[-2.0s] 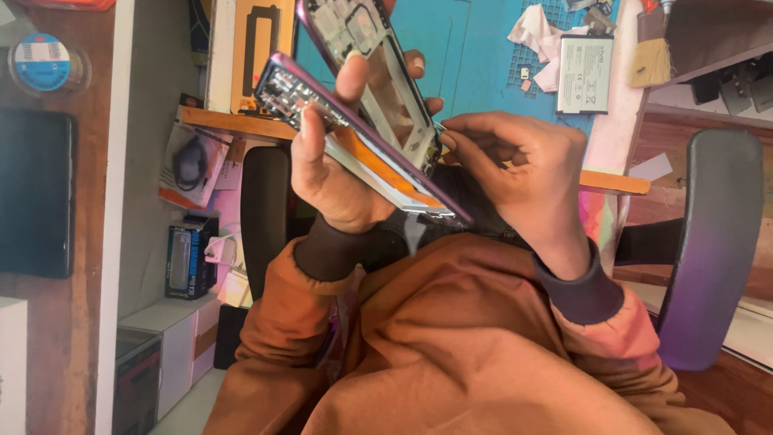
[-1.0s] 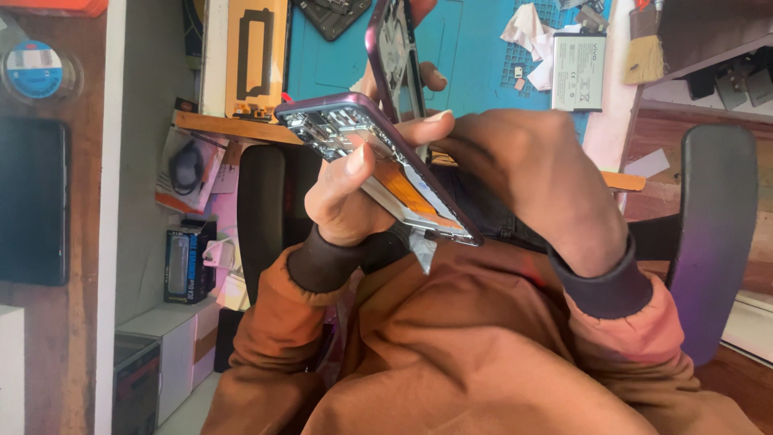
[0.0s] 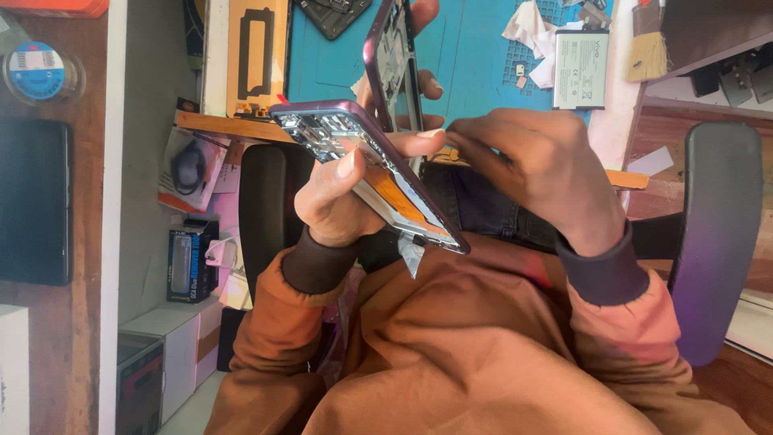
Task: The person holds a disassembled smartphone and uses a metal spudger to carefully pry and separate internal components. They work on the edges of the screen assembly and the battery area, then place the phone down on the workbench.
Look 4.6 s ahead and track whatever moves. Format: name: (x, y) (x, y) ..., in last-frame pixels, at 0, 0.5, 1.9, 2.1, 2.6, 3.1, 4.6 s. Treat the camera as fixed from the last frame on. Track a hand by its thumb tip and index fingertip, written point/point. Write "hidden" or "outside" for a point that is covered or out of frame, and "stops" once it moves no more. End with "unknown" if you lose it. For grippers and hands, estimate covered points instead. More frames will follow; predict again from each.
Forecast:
purple phone chassis with orange flex cable: (372, 176) (374, 183) (370, 172) (370, 172) (368, 163) (364, 182) (360, 222)
empty purple phone midframe: (395, 70) (395, 76) (391, 77) (394, 77) (393, 71) (390, 78) (388, 104)
metal tweezers: (483, 145) (468, 166) (461, 162) (462, 162) (461, 158) (459, 165) (466, 170)
left hand: (345, 167)/(426, 137) (344, 174)/(429, 166) (334, 145)/(410, 133) (337, 151)/(413, 136) (327, 131)/(403, 120) (325, 156)/(413, 139) (324, 229)/(423, 213)
right hand: (458, 142)/(459, 128) (446, 158)/(451, 143) (448, 160)/(448, 151) (449, 160)/(448, 153) (447, 158)/(444, 153) (448, 166)/(449, 157) (460, 170)/(462, 154)

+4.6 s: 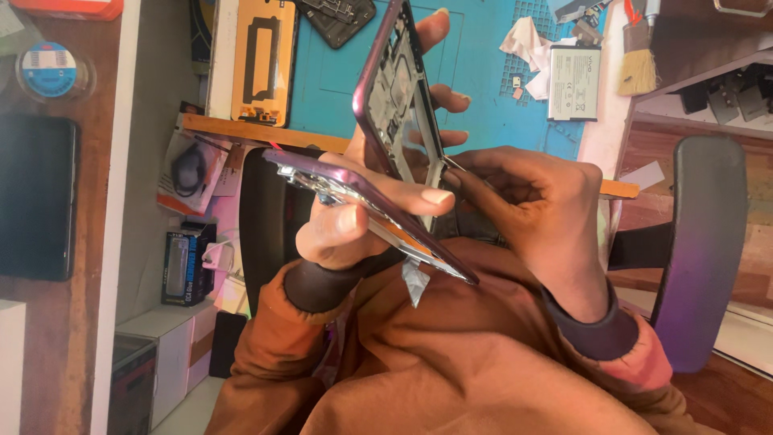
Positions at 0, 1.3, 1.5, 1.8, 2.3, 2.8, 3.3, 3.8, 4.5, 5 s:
purple phone chassis with orange flex cable: (372, 217) (372, 211) (371, 210) (370, 212) (357, 214) (377, 241) (381, 238) (400, 226) (366, 226) (377, 234)
empty purple phone midframe: (401, 106) (397, 110) (394, 111) (393, 110) (386, 114) (414, 121) (424, 120) (429, 106) (394, 112) (408, 114)
metal tweezers: (469, 174) (481, 180) (483, 183) (479, 180) (511, 157) (508, 150) (496, 141) (452, 117) (507, 134) (478, 130)
left hand: (338, 223)/(431, 211) (334, 191)/(414, 188) (332, 190)/(415, 180) (332, 190)/(414, 190) (310, 196)/(402, 198) (360, 255)/(455, 252) (390, 251)/(475, 160) (406, 225)/(438, 66) (336, 207)/(422, 163) (351, 225)/(445, 177)
right hand: (463, 174)/(465, 158) (469, 178)/(473, 162) (471, 178)/(474, 162) (469, 178)/(472, 160) (498, 159)/(495, 136) (476, 137)/(484, 106) (470, 129)/(472, 97) (482, 138)/(463, 102) (478, 125)/(483, 103) (474, 138)/(468, 110)

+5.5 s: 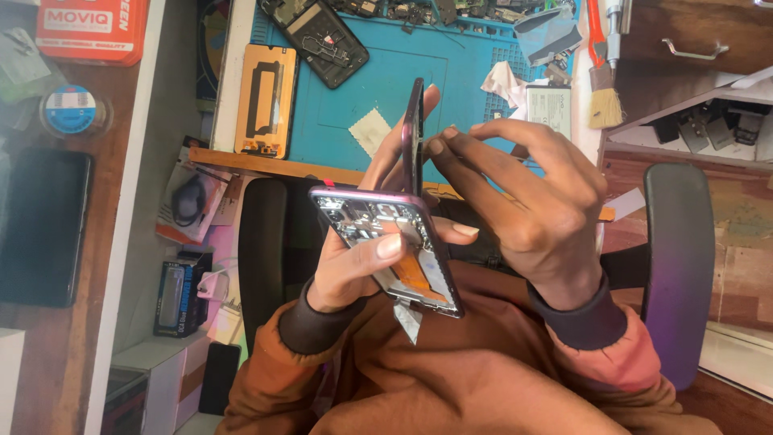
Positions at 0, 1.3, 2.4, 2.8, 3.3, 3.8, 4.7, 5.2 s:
purple phone chassis with orange flex cable: (390, 249) (407, 256) (396, 256) (409, 262) (412, 268) (399, 270) (395, 276) (401, 274)
empty purple phone midframe: (413, 145) (432, 166) (422, 176) (431, 168) (438, 173) (421, 175) (422, 182) (429, 172)
metal tweezers: hidden (517, 152) (487, 167) hidden hidden hidden (497, 217) (483, 207)
left hand: (403, 235)/(420, 105) (398, 233)/(436, 150) (372, 223)/(440, 235) (398, 240)/(437, 143) (400, 248)/(453, 163) (362, 252)/(439, 249) (391, 279)/(454, 270) (392, 281)/(459, 274)
right hand: (462, 170)/(440, 140) (483, 165)/(456, 166) (479, 184)/(459, 160) (478, 189)/(460, 168) (499, 192)/(482, 175) (477, 195)/(481, 144) (443, 190)/(454, 178) (437, 195)/(445, 188)

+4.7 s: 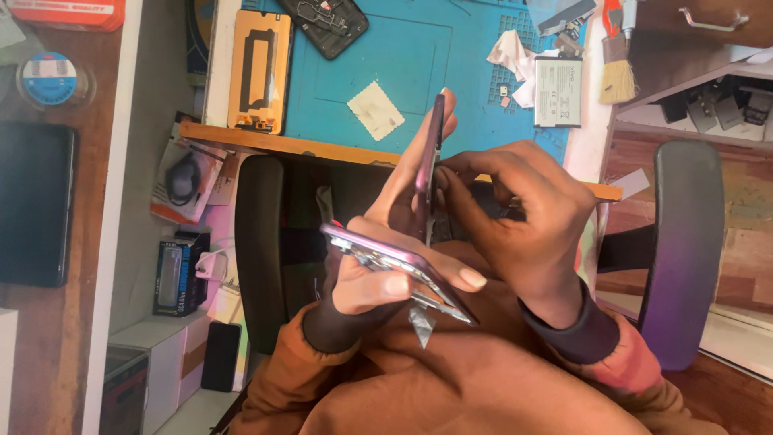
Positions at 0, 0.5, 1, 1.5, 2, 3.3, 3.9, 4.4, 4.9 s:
purple phone chassis with orange flex cable: (399, 272) (406, 270) (378, 240) (372, 178) (374, 116) (389, 112) (400, 131) (420, 147) (417, 151)
empty purple phone midframe: (429, 169) (437, 158) (385, 150) (393, 122) (399, 59) (429, 70) stops
metal tweezers: (507, 205) (491, 194) (500, 208) (550, 196) (608, 182) (482, 135) stops
small black button strip: hidden hidden hidden hidden hidden (516, 40) (490, 82) (488, 128) (482, 153)
left hand: (395, 277)/(462, 264) (396, 279)/(467, 269) (345, 226)/(385, 195) (305, 144)/(353, 122) (317, 85)/(366, 38) (393, 72)/(414, 55) (438, 106)/(405, 52) (471, 141)/(477, 121) (474, 160)/(478, 131)
right hand: (448, 176)/(460, 163) (441, 180)/(450, 173) (450, 219)/(454, 218) (482, 222)/(480, 217) (562, 196)/(554, 189) (531, 23)/(527, 34) (523, 76)/(514, 88) (529, 120)/(507, 137) (497, 163)/(493, 155)

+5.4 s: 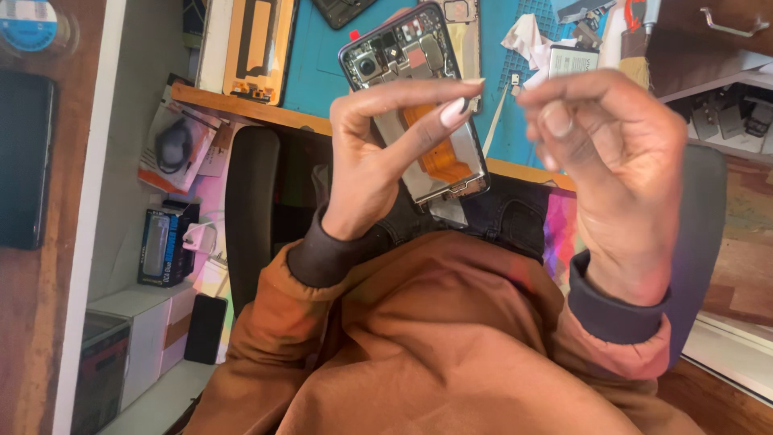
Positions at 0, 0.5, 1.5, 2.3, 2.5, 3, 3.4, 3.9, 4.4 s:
purple phone chassis with orange flex cable: (414, 106) (427, 114) (411, 118) (407, 126) (422, 134) (426, 141) (433, 147) (424, 156) (408, 152)
small black button strip: hidden hidden (464, 106) (491, 112) (494, 102) (499, 91) (494, 92) (489, 99) (451, 134)
left hand: (457, 115)/(466, 100) (437, 128)/(448, 114) (441, 156)/(397, 57) (417, 151)/(320, 65) (430, 163)/(331, 82) (476, 186)/(409, 120) (484, 195)/(433, 146) (460, 176)/(403, 136) (434, 173)/(370, 124)
right hand: (542, 125)/(529, 102) (447, 141)/(455, 100) (455, 110)/(473, 114) (472, 144)/(498, 92) (468, 138)/(498, 89) (462, 139)/(503, 84) (458, 125)/(495, 79) (454, 131)/(492, 83) (462, 145)/(471, 138)

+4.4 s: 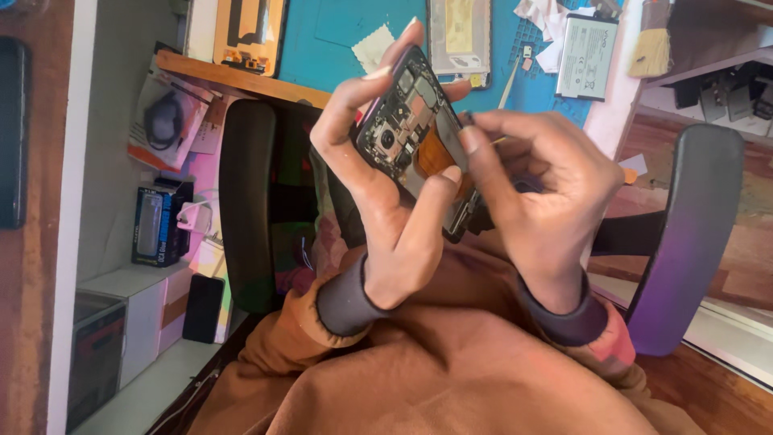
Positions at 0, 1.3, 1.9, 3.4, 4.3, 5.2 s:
purple phone chassis with orange flex cable: (420, 139) (396, 118) (402, 127) (403, 140) (402, 147) (380, 147)
small black button strip: (466, 120) (467, 131) (477, 139) hidden hidden hidden
left hand: (446, 163)/(380, 106) (454, 134)/(432, 97) (461, 137)/(464, 127) (403, 199)/(442, 125) (402, 224)/(453, 139) (422, 134)/(254, 143)
right hand: (478, 133)/(487, 125) (478, 140)/(485, 131) (483, 151)/(502, 108) (443, 127)/(462, 127) (450, 129)/(467, 133) (440, 144)/(444, 136)

